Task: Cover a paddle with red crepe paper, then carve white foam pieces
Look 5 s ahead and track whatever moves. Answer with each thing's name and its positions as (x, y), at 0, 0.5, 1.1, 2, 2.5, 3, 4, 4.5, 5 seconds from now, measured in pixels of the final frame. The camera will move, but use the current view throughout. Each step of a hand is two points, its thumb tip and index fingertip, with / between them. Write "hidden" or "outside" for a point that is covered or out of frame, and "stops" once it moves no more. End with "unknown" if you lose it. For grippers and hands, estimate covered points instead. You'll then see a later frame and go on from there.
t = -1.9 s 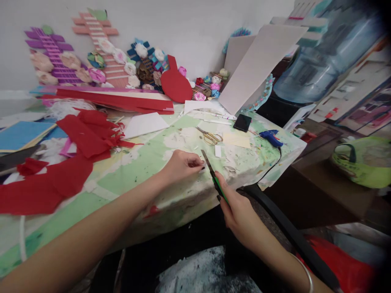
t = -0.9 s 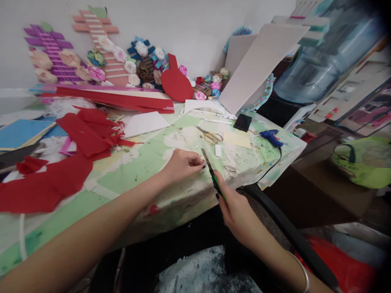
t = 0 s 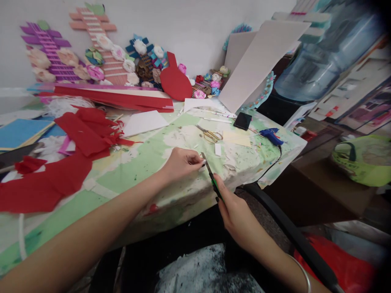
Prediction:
green utility knife: (215, 184) (215, 185) (217, 188) (217, 189) (216, 190) (217, 192) (216, 190) (217, 192) (221, 199)
small carved white foam piece: (203, 162) (204, 162) (207, 167) (207, 166) (207, 167) (207, 166) (207, 166) (207, 167) (208, 178)
left hand: (204, 164)/(203, 166) (205, 164)/(204, 166) (207, 169)/(205, 172) (208, 168)/(204, 172) (207, 168)/(205, 171) (205, 168)/(204, 170) (207, 169)/(204, 171) (207, 169)/(205, 171) (210, 174)/(208, 175)
right hand: (221, 201)/(215, 175) (222, 203)/(214, 177) (224, 210)/(216, 180) (225, 212)/(216, 180) (225, 214)/(217, 184) (226, 218)/(216, 186) (227, 214)/(217, 183) (227, 216)/(217, 185) (229, 222)/(223, 195)

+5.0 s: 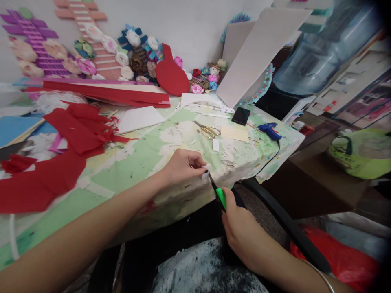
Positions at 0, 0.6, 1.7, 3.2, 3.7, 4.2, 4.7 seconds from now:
green utility knife: (219, 195) (218, 194) (196, 135) (189, 142) stops
gold-handled scissors: (208, 129) (208, 129) (208, 129) (201, 135) (206, 134) (209, 134) (201, 138)
small carved white foam piece: (206, 173) (206, 174) (178, 125) (169, 124) (171, 126) (175, 126) (176, 131)
left hand: (208, 170)/(205, 171) (206, 170)/(205, 171) (175, 123)/(168, 122) (176, 126)/(175, 124) (177, 129)/(177, 126) (181, 129)/(174, 128) (181, 133)/(179, 135)
right hand: (227, 217)/(221, 191) (224, 216)/(219, 191) (199, 147)/(199, 138) (197, 144)/(195, 127) (200, 145)/(198, 129) (201, 142)/(205, 135) (195, 147)/(199, 140)

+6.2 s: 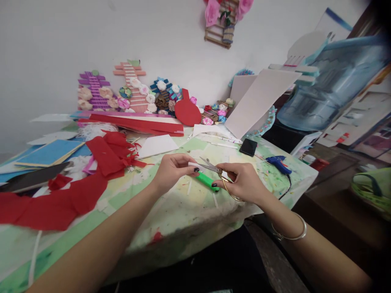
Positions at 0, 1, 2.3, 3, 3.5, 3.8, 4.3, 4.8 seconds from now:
gold-handled scissors: (221, 173) (226, 167) hidden hidden hidden (210, 169) stops
small carved white foam piece: (194, 165) (196, 166) (195, 161) (196, 162) (194, 163) (203, 148) (202, 152) (202, 152)
left hand: (199, 170)/(197, 165) (198, 168)/(195, 163) (195, 168)/(194, 155) (195, 169)/(195, 156) (194, 167)/(194, 158) (184, 155)/(182, 158) (160, 158)/(163, 155) (177, 161)/(178, 157)
right hand: (213, 183)/(215, 170) (218, 173)/(221, 167) (199, 165)/(200, 158) (199, 168)/(202, 162) (198, 170)/(201, 166) (206, 152)/(209, 152) (211, 146)/(208, 144) (221, 174)/(225, 169)

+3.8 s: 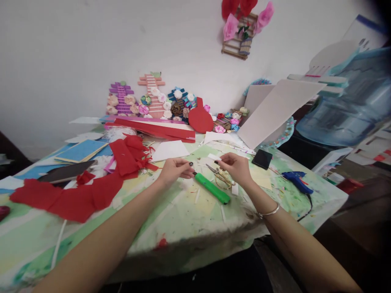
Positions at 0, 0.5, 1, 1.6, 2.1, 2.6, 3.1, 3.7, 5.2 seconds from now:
green utility knife: (210, 186) (210, 186) (210, 186) (209, 186) (198, 178) (198, 175) (192, 174) (202, 170) (208, 173)
small white foam rectangle: (235, 189) (235, 189) (235, 190) (237, 180) (227, 166) (226, 170) stops
white foam sheet with curved cutout: (222, 138) (222, 138) (222, 138) (222, 138) (222, 138) (222, 138) (222, 138) (222, 138) (247, 118)
left hand: (194, 164)/(192, 165) (171, 163)/(174, 161) (187, 168)/(188, 165) (203, 184)/(207, 181) (192, 174)/(195, 177) (192, 170)/(195, 174) (154, 160)/(160, 156) (165, 158)/(168, 160) (204, 175)/(206, 168)
right hand: (217, 162)/(220, 162) (222, 156)/(219, 153) (231, 186)/(235, 180) (242, 183)/(235, 177) (229, 165)/(220, 163) (219, 159)/(218, 159) (207, 172)/(201, 167) (212, 174)/(209, 171) (269, 125)/(270, 121)

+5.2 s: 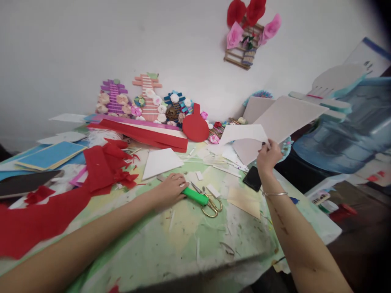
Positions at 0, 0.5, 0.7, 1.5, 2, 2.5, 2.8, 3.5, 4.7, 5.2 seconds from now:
green utility knife: (191, 194) (159, 165) (154, 168) (146, 168) stops
small carved white foam piece: (199, 175) (199, 175) (199, 175) (202, 176) (175, 178) (162, 173) (163, 176) (172, 189) (162, 191) (162, 191)
white foam sheet with curved cutout: (243, 133) (223, 136) (231, 140) (224, 137) (202, 148) (183, 163) (183, 164) (188, 163) (170, 162) (170, 161)
left hand: (186, 197)/(189, 188) (156, 168)/(155, 167) (163, 168)/(167, 165) (197, 174)/(202, 174) (173, 181)/(172, 176) (157, 176)/(153, 163) (156, 179)/(155, 177) (168, 193)/(168, 189) (155, 194)/(155, 189) (156, 193)/(154, 192)
right hand: (263, 146)/(265, 141) (245, 157)/(248, 155) (246, 159)/(247, 160) (244, 158)/(243, 158) (230, 160)/(230, 163) (216, 166)/(217, 171) (219, 165)/(218, 163) (192, 184)/(192, 165) (187, 190)/(178, 187) (190, 190)/(182, 190)

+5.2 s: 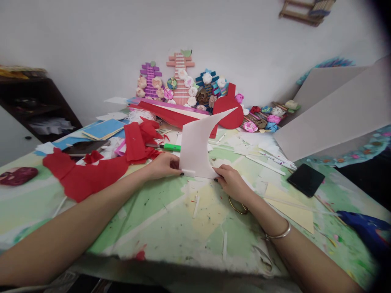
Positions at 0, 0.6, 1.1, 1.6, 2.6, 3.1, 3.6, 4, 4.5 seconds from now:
small carved white foam piece: (189, 173) (189, 173) (187, 172) (186, 172) (197, 174) (198, 175) (200, 175) stops
white foam sheet with curved cutout: (198, 145) (199, 145) (198, 144) (198, 144) (209, 144) (211, 144) (209, 151) stops
left hand: (183, 173)/(182, 172) (183, 173)/(182, 171) (181, 172)/(180, 172) (181, 172)/(179, 172) (190, 181)/(195, 170) (192, 183)/(196, 172) (197, 180)/(197, 173) (198, 181)/(197, 174) (201, 184)/(196, 174)

